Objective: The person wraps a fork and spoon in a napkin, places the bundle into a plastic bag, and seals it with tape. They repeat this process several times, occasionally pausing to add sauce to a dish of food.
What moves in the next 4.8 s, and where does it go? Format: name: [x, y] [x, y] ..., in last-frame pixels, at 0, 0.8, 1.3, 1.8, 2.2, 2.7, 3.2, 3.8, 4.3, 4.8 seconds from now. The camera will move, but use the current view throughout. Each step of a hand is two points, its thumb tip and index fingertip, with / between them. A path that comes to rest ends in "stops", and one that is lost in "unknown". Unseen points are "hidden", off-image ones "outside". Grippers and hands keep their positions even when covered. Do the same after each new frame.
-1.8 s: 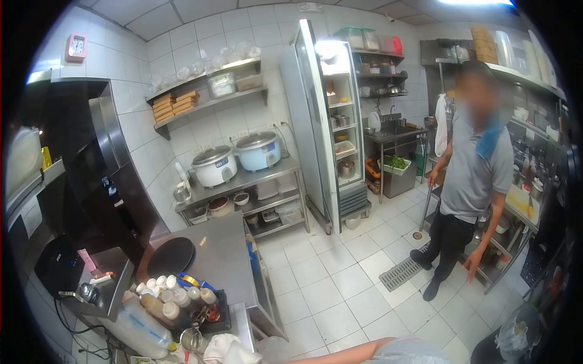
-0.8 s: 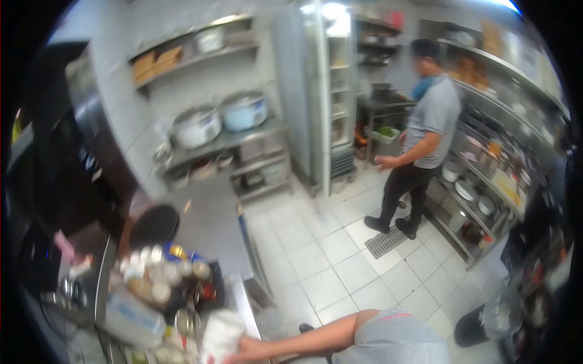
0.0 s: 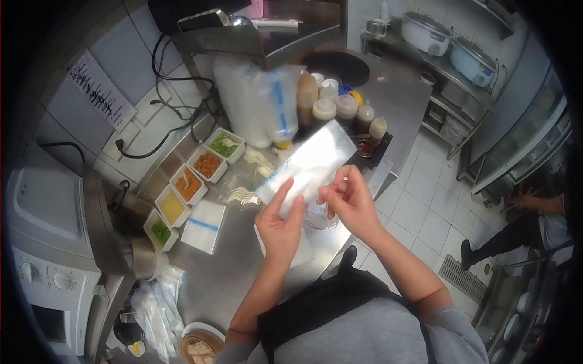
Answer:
stack of clear plastic bags: [307, 166] [336, 173] [328, 184] [338, 185] [328, 185] [327, 191] [357, 176] [388, 159] [384, 167] [383, 175]
left hand: [300, 199]/[291, 179] [331, 211]/[317, 193] [319, 215]/[306, 199] [327, 220]/[315, 204] [318, 218]/[307, 202] [319, 218]/[309, 204] [350, 201]/[339, 189] [386, 175]/[373, 167] [378, 185]/[369, 173] [372, 197]/[363, 183]
right hand: [323, 190]/[336, 183] [339, 195]/[335, 203] [517, 211]/[507, 203] [537, 172]/[537, 178] [506, 191]/[507, 191] [505, 185]/[503, 186] [537, 180]/[520, 181] [539, 191]/[529, 191] [552, 168]/[544, 165] [400, 209]/[380, 198]

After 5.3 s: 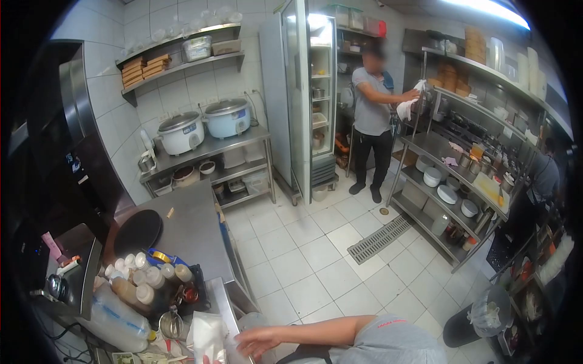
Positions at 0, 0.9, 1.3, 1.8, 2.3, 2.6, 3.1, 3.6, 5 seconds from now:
stack of clear plastic bags: [209, 339] [201, 360] [195, 351] [169, 329] [168, 326] [170, 320] [171, 317] [174, 351] hidden
left hand: [217, 362]/[208, 357] outside outside [179, 344]/[172, 344] [178, 341]/[169, 339] [180, 339]/[170, 336] [182, 340]/[173, 337] outside unknown
right hand: [238, 336]/[235, 344] [295, 276]/[295, 281] [243, 219]/[233, 230] [214, 181]/[207, 191] [219, 180]/[218, 185] [231, 201]/[227, 207] [192, 336]/[185, 334] [193, 362]/outside unknown

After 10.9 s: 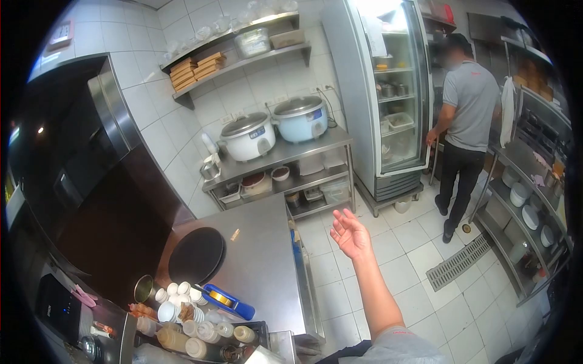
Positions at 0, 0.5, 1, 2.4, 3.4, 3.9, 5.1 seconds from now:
squeeze bottle of brown sauce: [244, 334] [244, 334] [244, 334] [244, 334] [244, 334] [244, 334] outside

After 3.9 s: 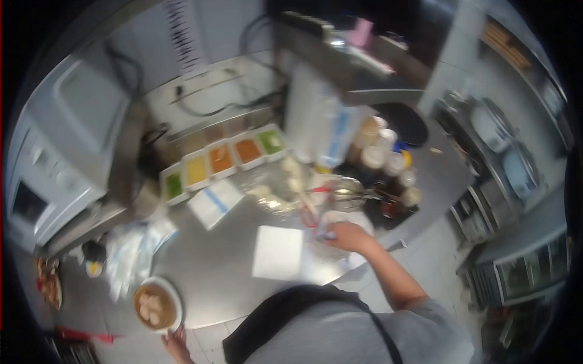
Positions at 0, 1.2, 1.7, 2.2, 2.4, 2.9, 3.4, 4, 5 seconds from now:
plate with bamboo steamer of dumplings: [157, 306] [207, 263] [206, 264] [202, 264] [202, 264] [204, 264] [204, 263] [208, 259] [388, 213]
squeeze bottle of brown sauce: [409, 197] [418, 174] [241, 246] [230, 253] [226, 250] [232, 235] [229, 242] [301, 209] [418, 186]
left hand: [167, 331]/[163, 331] [200, 289]/[189, 279] [200, 291]/[189, 279] [199, 291]/[190, 277] [199, 291]/[190, 277] [199, 291]/[190, 276] [199, 291]/[190, 277] [198, 285]/[189, 272] [349, 224]/[339, 202]
right hand: [328, 242]/[332, 235] [409, 169]/[416, 153] [244, 257]/[231, 238] [236, 262]/[220, 246] [231, 259]/[214, 243] [235, 242]/[223, 230] [233, 250]/[218, 237] [295, 226]/[296, 202] [423, 179]/[426, 168]

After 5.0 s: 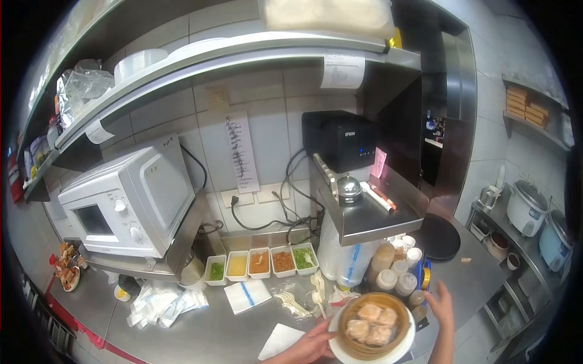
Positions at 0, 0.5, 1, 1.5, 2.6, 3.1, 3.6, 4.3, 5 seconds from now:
plate with bamboo steamer of dumplings: [373, 328] [454, 326] [471, 303] [452, 272] [452, 264] [452, 264] [452, 264] [452, 264] hidden
left hand: [334, 332]/[335, 315] [422, 316]/[425, 309] [335, 329]/[342, 324] [347, 316]/[349, 314] [341, 318]/[341, 315] [341, 320]/[340, 317] [341, 319]/[340, 316] [340, 320]/[340, 317] [309, 356]/[316, 345]
right hand: [426, 296]/[434, 285] [474, 332]/[467, 326] [479, 314]/[477, 310] [459, 284]/[468, 280] [403, 261]/[403, 257] [404, 251]/[403, 252] [405, 254]/[409, 252] [407, 250]/[404, 250] [423, 267]/[417, 266]

